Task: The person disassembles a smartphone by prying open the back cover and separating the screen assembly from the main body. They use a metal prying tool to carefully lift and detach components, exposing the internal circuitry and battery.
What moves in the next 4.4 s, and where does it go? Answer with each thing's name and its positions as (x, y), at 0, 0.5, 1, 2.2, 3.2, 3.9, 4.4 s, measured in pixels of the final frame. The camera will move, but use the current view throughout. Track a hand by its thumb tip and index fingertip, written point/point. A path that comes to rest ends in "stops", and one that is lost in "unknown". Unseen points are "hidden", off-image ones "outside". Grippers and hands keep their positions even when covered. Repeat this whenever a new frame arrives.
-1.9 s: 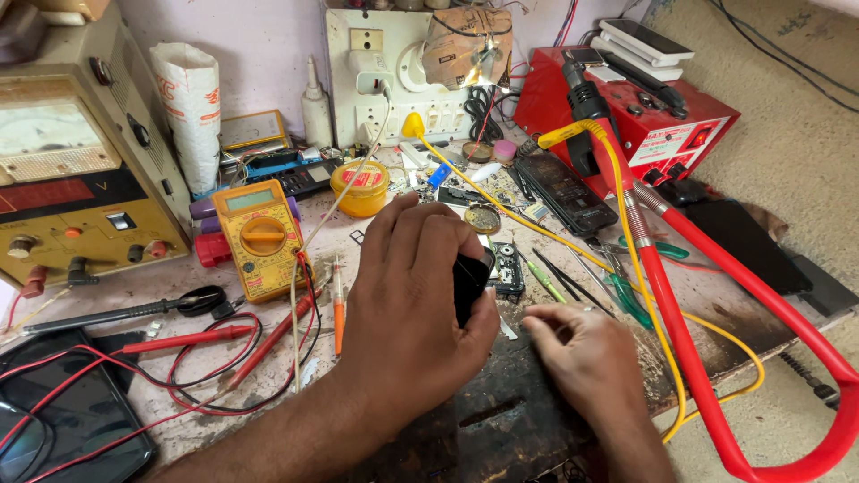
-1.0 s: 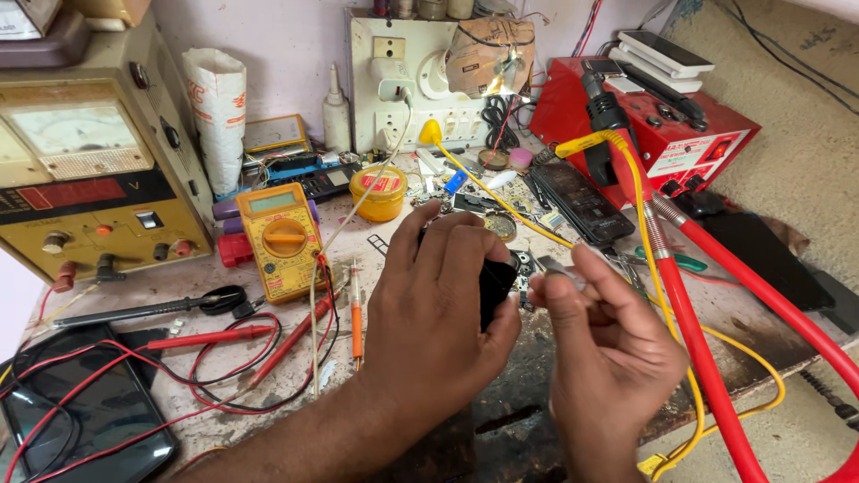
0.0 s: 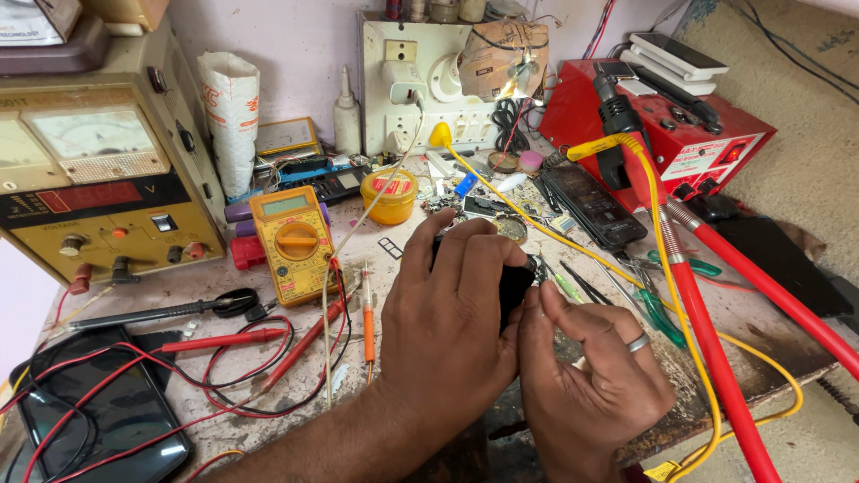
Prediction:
black smartphone screen assembly: (511, 290) (512, 290) (512, 289) (513, 288) (504, 278) (486, 306) (490, 350)
small metal prying blade: (541, 278) (541, 278) (538, 276) (538, 267) (539, 274) (531, 294) (527, 306)
left hand: (530, 293)/(510, 251) (530, 294)/(510, 252) (527, 293)/(509, 252) (521, 308)/(512, 249) (533, 316)/(528, 246) (509, 309)/(500, 303) (516, 370)/(498, 330)
right hand: (534, 296)/(551, 288) (535, 294)/(551, 290) (537, 293)/(552, 285) (551, 283)/(555, 266) (550, 291)/(555, 272) (541, 316)/(538, 298) (544, 302)/(549, 290)

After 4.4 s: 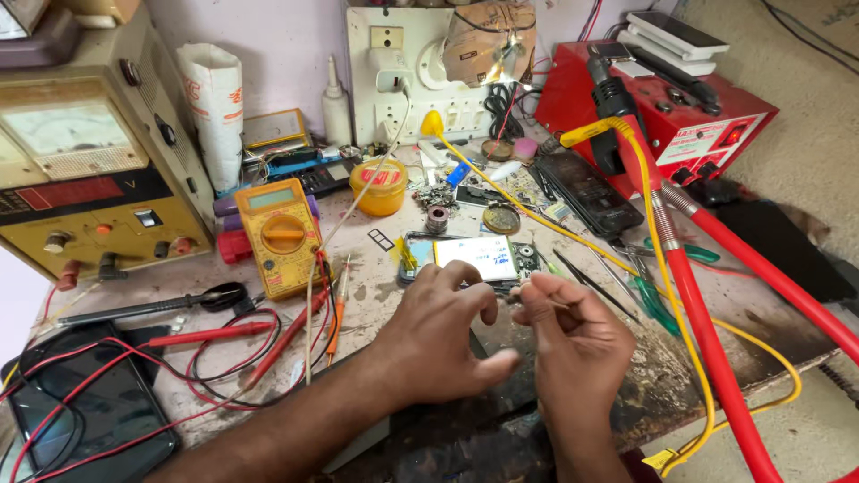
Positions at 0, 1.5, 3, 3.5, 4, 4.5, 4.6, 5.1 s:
black smartphone screen assembly: (476, 342) (473, 286) (488, 279) (489, 277) (489, 281) (490, 281) (490, 284) (464, 276)
small metal prying blade: (514, 297) (499, 288) (510, 272) (508, 266) (507, 260) (505, 282) (504, 286) (490, 306)
left hand: (503, 362)/(485, 322) (499, 299)/(475, 248) (483, 270)/(483, 247) (482, 269)/(483, 244) (506, 291)/(486, 246) (510, 287)/(505, 229) (505, 292)/(503, 230) (508, 266)/(485, 256)
right hand: (531, 293)/(536, 280) (510, 300)/(518, 272) (516, 276)/(530, 285) (514, 275)/(527, 277) (526, 279)/(527, 261) (519, 279)/(524, 262) (520, 279)/(525, 262) (507, 305)/(512, 285)

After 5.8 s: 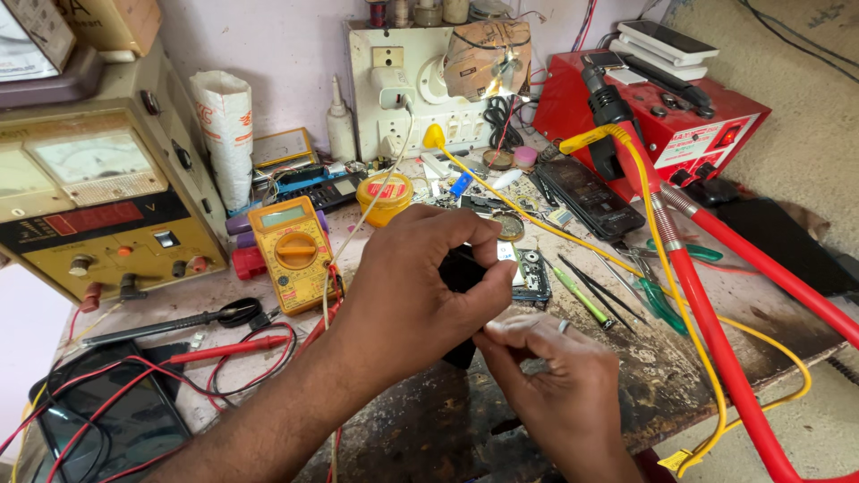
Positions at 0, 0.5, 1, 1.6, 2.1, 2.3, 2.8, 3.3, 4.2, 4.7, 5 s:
black smartphone screen assembly: (460, 282) (462, 280) (460, 280) (460, 280) (512, 332) (523, 350) (460, 312) (496, 325) (509, 343) (511, 360) (511, 361)
small metal prying blade: (479, 331) (476, 346) (473, 355) (470, 363) (555, 319) (553, 325) (547, 339) (562, 333) (558, 319) (563, 337) (566, 352)
left hand: (504, 275)/(491, 249) (503, 274)/(483, 250) (500, 273)/(484, 249) (498, 270)/(485, 249) (562, 334)/(514, 182) (576, 379)/(558, 223) (551, 377)/(571, 282) (536, 397)/(539, 258) (538, 395)/(536, 268) (538, 410)/(548, 293) (538, 415)/(545, 292)
right hand: (485, 340)/(492, 328) (482, 358)/(488, 351) (477, 369)/(486, 364) (476, 377)/(486, 372) (587, 314)/(571, 291) (571, 345)/(548, 320) (544, 368)/(526, 338) (547, 348)/(530, 319) (589, 346)/(572, 321) (590, 397)/(561, 366) (594, 411)/(573, 356)

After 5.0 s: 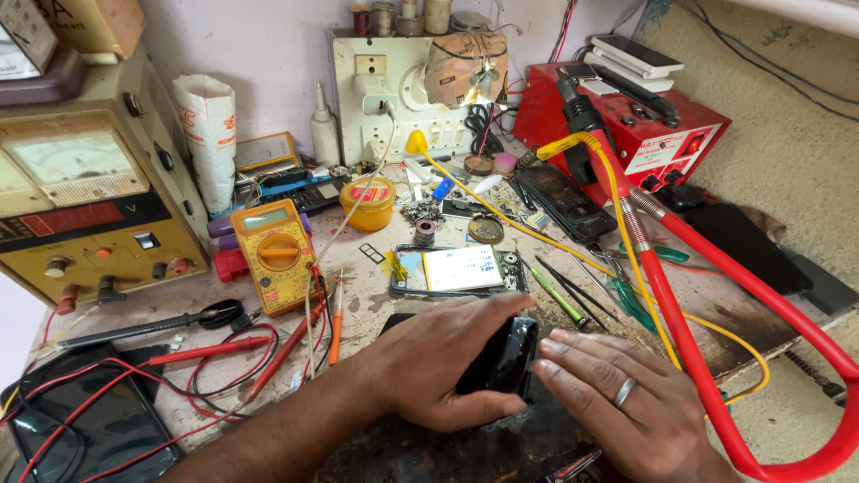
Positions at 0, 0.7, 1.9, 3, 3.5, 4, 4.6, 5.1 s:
black smartphone screen assembly: (490, 360) (494, 366) (490, 361) (486, 353) (432, 333) stops
small metal prying blade: (541, 349) (539, 356) (543, 320) (544, 305) (554, 329) (548, 336) (546, 344) (544, 348)
left hand: (515, 410)/(522, 294) (516, 416)/(521, 305) (504, 402)/(522, 295) (506, 395)/(512, 269) (520, 414)/(536, 331) (516, 366)/(521, 359) (513, 376)/(514, 372) (514, 381)/(509, 380)
right hand: (567, 404)/(547, 353) (576, 391)/(553, 349) (583, 337)/(557, 321) (587, 322)/(556, 311) (569, 339)/(562, 328) (557, 346)/(559, 333) (553, 356)/(558, 346) (553, 357)/(557, 348)

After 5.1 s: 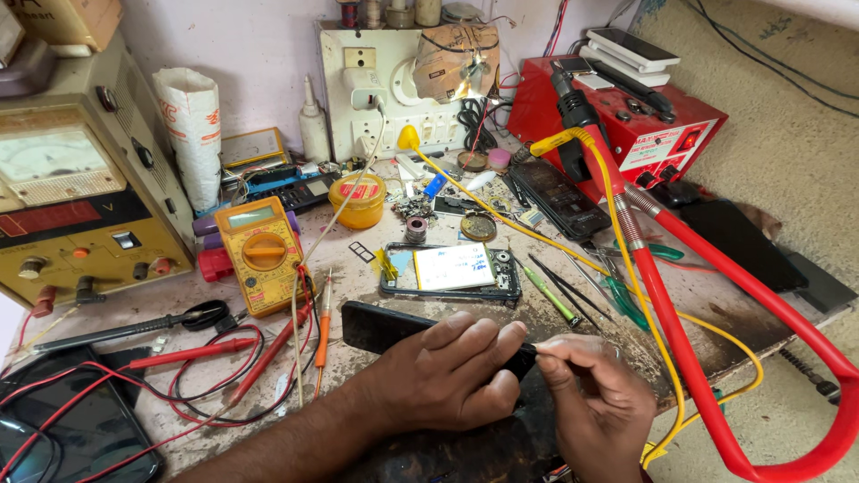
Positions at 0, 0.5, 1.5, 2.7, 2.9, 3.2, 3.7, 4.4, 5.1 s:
black smartphone screen assembly: (419, 333) (420, 330) (414, 321) (461, 278) (458, 279) (456, 280) (449, 296) stops
small metal prying blade: (534, 347) (540, 341) hidden hidden hidden hidden (478, 283) (482, 296) (476, 301)
left hand: (503, 382)/(496, 382) (502, 378)/(502, 369) (500, 377)/(499, 317) (480, 305)/(489, 221) (479, 308)/(485, 229) (476, 312)/(480, 233) (485, 257)/(474, 239) (482, 264)/(475, 234) (478, 265)/(468, 235)
right hand: (543, 357)/(547, 347) (544, 356)/(542, 331) (519, 332)/(518, 311) (504, 291)/(510, 263) (500, 291)/(502, 281) (499, 298)/(510, 290) (486, 298)/(493, 279) (481, 319)/(484, 305) (477, 317)/(486, 303)

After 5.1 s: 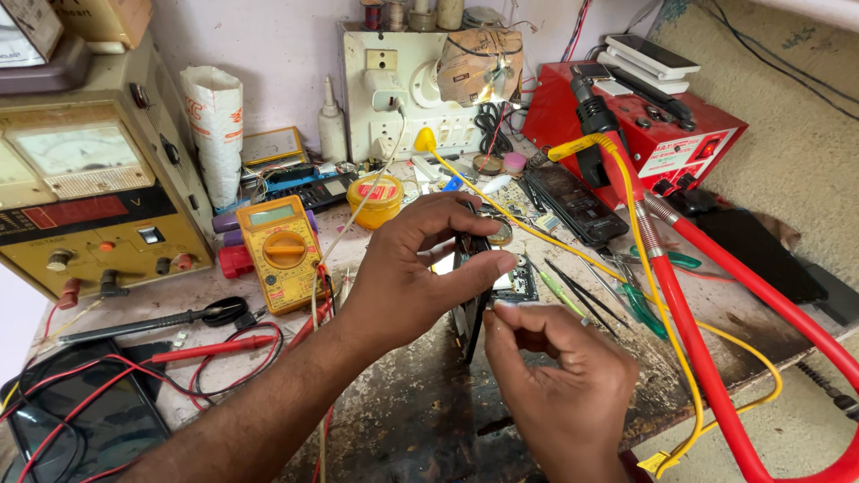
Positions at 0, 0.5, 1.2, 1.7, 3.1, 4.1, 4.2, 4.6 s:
black smartphone screen assembly: (471, 293) (474, 294) (469, 288) (469, 291) (463, 266) (453, 250) stops
small metal prying blade: (497, 305) (496, 295) (487, 298) (490, 303) hidden hidden hidden (464, 331)
left hand: (500, 268)/(490, 239) (498, 265)/(499, 235) (498, 269)/(492, 234) (498, 272)/(492, 242) (470, 285)/(458, 237) (475, 279)/(446, 182) (466, 278)/(435, 187) (465, 269)/(442, 199)
right hand: (497, 320)/(506, 306) (504, 309)/(510, 299) (493, 311)/(499, 303) (487, 318)/(493, 310) (479, 320)/(494, 317) (483, 321)/(498, 306) (474, 321)/(491, 308) (475, 322)/(487, 309)

